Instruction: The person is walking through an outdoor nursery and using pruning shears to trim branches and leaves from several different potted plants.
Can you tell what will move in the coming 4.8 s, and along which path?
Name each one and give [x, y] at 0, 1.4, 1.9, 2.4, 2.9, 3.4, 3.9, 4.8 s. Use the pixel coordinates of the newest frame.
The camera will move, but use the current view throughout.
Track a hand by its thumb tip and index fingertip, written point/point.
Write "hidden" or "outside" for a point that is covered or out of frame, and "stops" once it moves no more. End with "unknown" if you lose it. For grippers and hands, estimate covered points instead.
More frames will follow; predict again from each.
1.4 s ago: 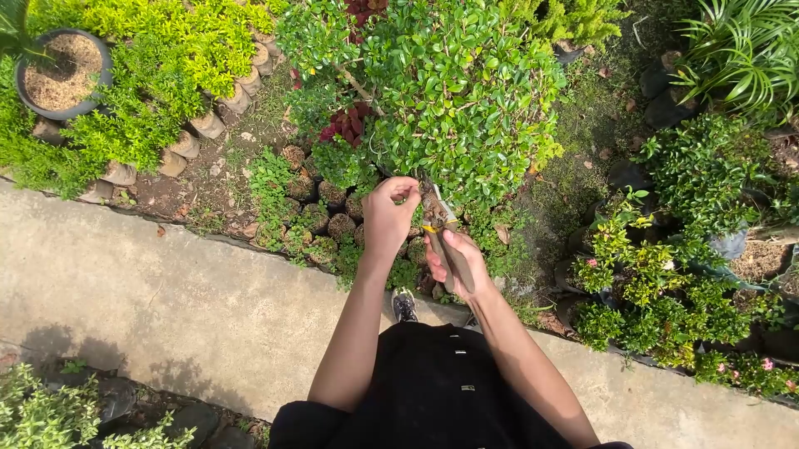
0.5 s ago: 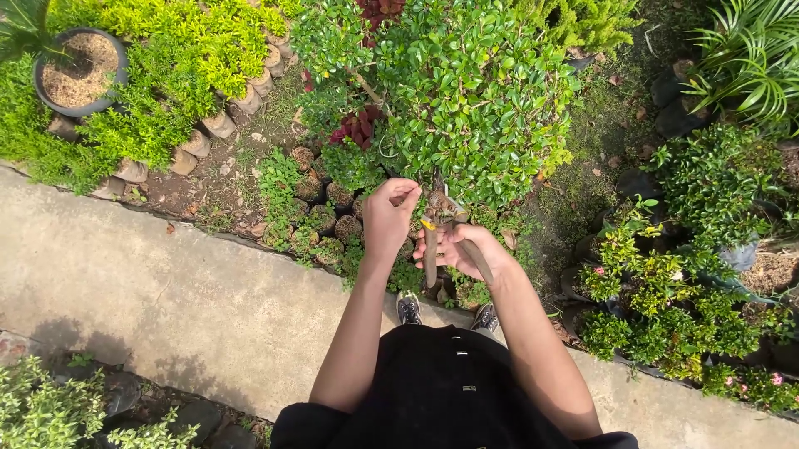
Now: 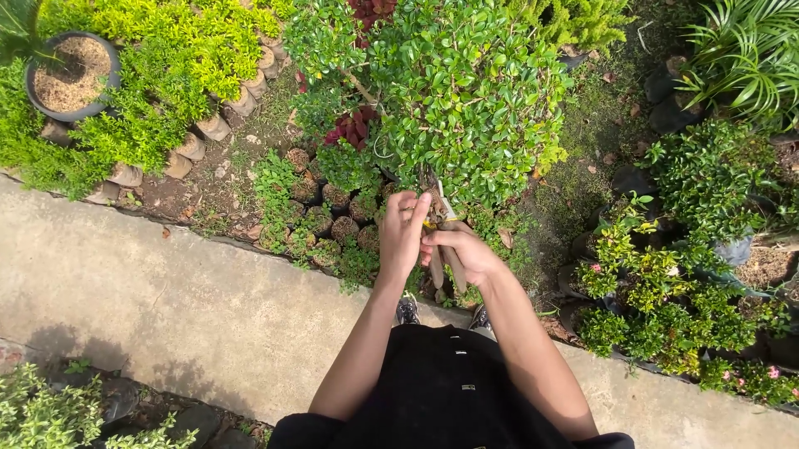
pruning shears with grey and yellow handles: [441, 227] [497, 320] [575, 336] [734, 436] outside outside outside outside
left hand: [429, 193]/[416, 194] [411, 228]/[417, 233] [522, 285]/[516, 272] [743, 395]/[737, 376] outside outside outside outside
right hand: [424, 240]/[424, 245] [483, 331]/[485, 306] [554, 339]/[557, 323] [717, 435]/[722, 416] outside outside outside outside

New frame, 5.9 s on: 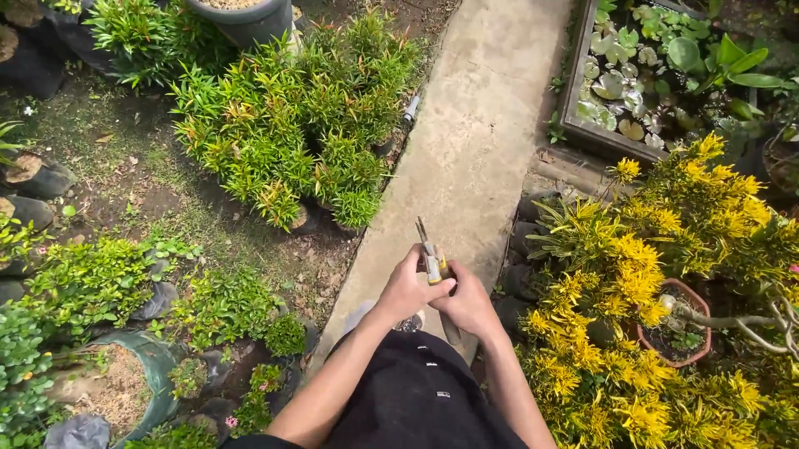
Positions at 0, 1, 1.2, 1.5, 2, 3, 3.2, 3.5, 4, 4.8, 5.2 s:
pruning shears with grey and yellow handles: [436, 274] [498, 30] [514, 2] outside outside outside outside outside [432, 39] [431, 46] [431, 46]
left hand: [453, 286]/[434, 257] outside outside outside outside outside outside outside [410, 41]/[410, 39] [409, 50]/[405, 47] [410, 47]/[406, 47]
right hand: [427, 296]/[435, 278] [493, 43]/[499, 37] [512, 13]/[517, 6] outside outside outside outside outside [439, 42]/[433, 35] [439, 50]/[433, 39] [439, 50]/[433, 41]

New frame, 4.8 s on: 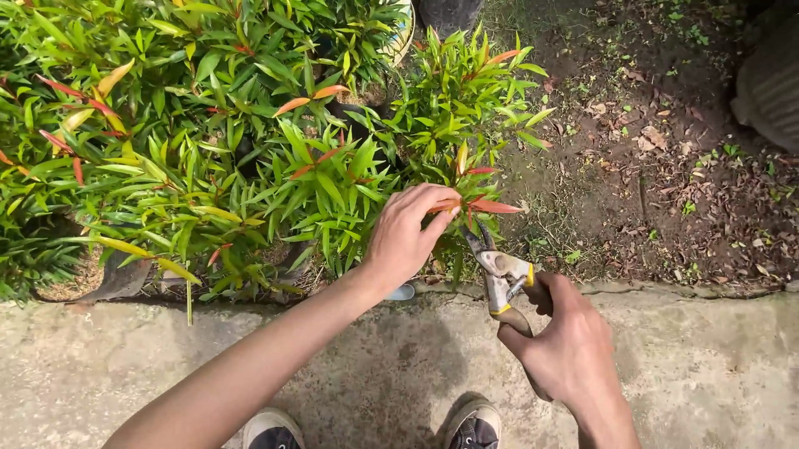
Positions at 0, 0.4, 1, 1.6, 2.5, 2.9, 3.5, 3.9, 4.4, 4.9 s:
pruning shears with grey and yellow handles: [509, 284] [505, 284] [502, 286] [500, 288] [497, 284] [496, 282] [490, 283] [490, 280] [477, 301] [468, 298]
left hand: [454, 216]/[458, 196] [460, 214]/[460, 200] [457, 232]/[460, 215] [459, 234]/[462, 226] [458, 237]/[464, 217] [456, 237]/[462, 217] [450, 231]/[453, 214] [454, 229]/[452, 215] [443, 213]/[440, 201] [440, 218]/[441, 206]
right hand: [503, 323]/[537, 280] [499, 325]/[532, 283] [490, 314]/[514, 298] [491, 317]/[510, 319] [489, 316]/[515, 300] [487, 313]/[518, 296] [486, 313]/[512, 299] [487, 311]/[504, 305] [458, 327]/[472, 317] [447, 315]/[459, 314]

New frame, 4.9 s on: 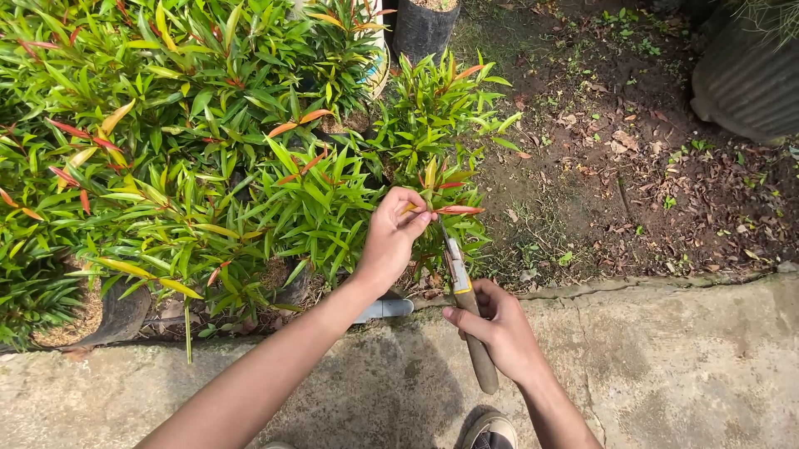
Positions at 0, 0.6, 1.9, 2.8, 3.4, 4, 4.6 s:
pruning shears with grey and yellow handles: [464, 293] [460, 282] [760, 391] hidden hidden hidden hidden
left hand: [429, 220]/[429, 207] [430, 221]/[423, 210] [498, 273]/[513, 275] unknown
right hand: [446, 311]/[458, 311] [442, 299]/[453, 298] [743, 386]/[751, 359] unknown

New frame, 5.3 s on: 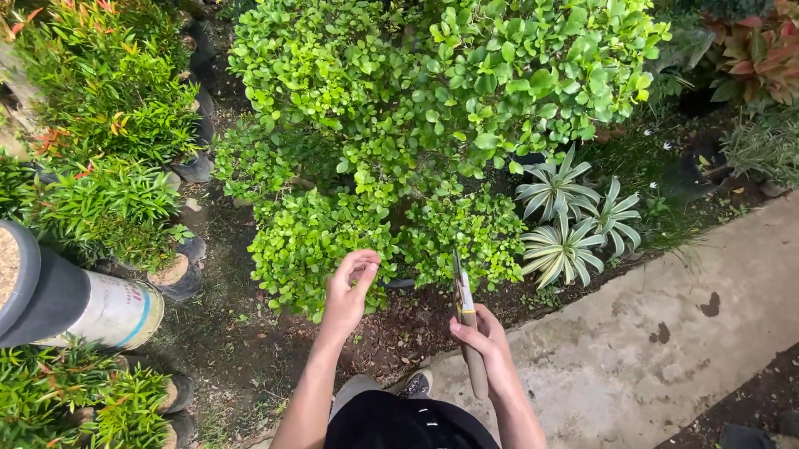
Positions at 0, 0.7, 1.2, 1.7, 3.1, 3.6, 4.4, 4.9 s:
pruning shears with grey and yellow handles: [467, 314] [448, 280] [374, 229] [371, 211] [359, 206] [352, 194] [360, 228] [347, 229]
left hand: [375, 266]/[378, 254] [349, 191]/[348, 182] [350, 176]/[350, 168] [358, 189]/[357, 180] [269, 153]/[272, 152] [255, 186]/[270, 155] [290, 216]/[296, 206] [311, 205]/[312, 192]
right hand: [452, 326]/[453, 318] [443, 291]/[432, 284] [370, 233]/[361, 240] [364, 213]/[363, 223] [351, 214]/[349, 228] [347, 201]/[344, 207] [359, 233]/[348, 239] [352, 226]/[332, 240]

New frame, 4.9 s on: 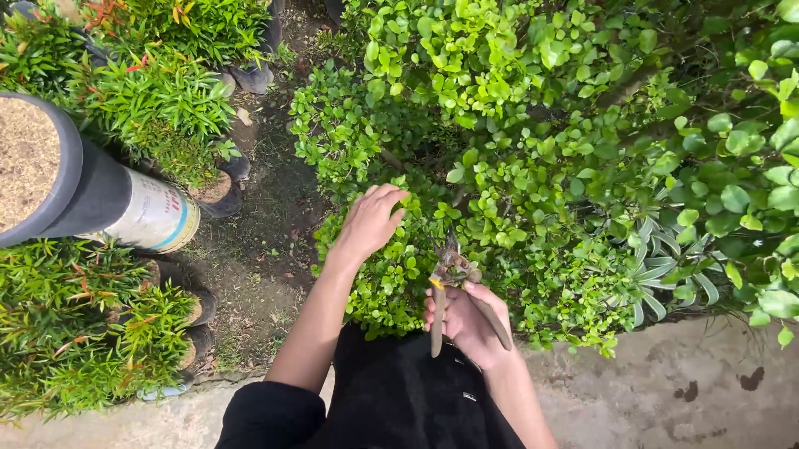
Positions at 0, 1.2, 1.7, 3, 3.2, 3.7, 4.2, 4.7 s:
pruning shears with grey and yellow handles: [454, 281] [714, 367] [749, 309] [653, 346] [618, 368] [678, 399] [696, 370] [701, 361]
left hand: [405, 214]/[409, 195] outside outside [694, 183]/[702, 170] [681, 203]/[693, 204] [758, 305]/outside [731, 290]/[751, 289] [721, 290]/[737, 291]
right hand: [464, 282]/[430, 286] [716, 412]/[675, 320] [749, 350]/[672, 290] [647, 367]/[618, 321] [616, 386]/[590, 339] [681, 445]/[643, 361] [700, 415]/[652, 343] [698, 390]/[662, 344]

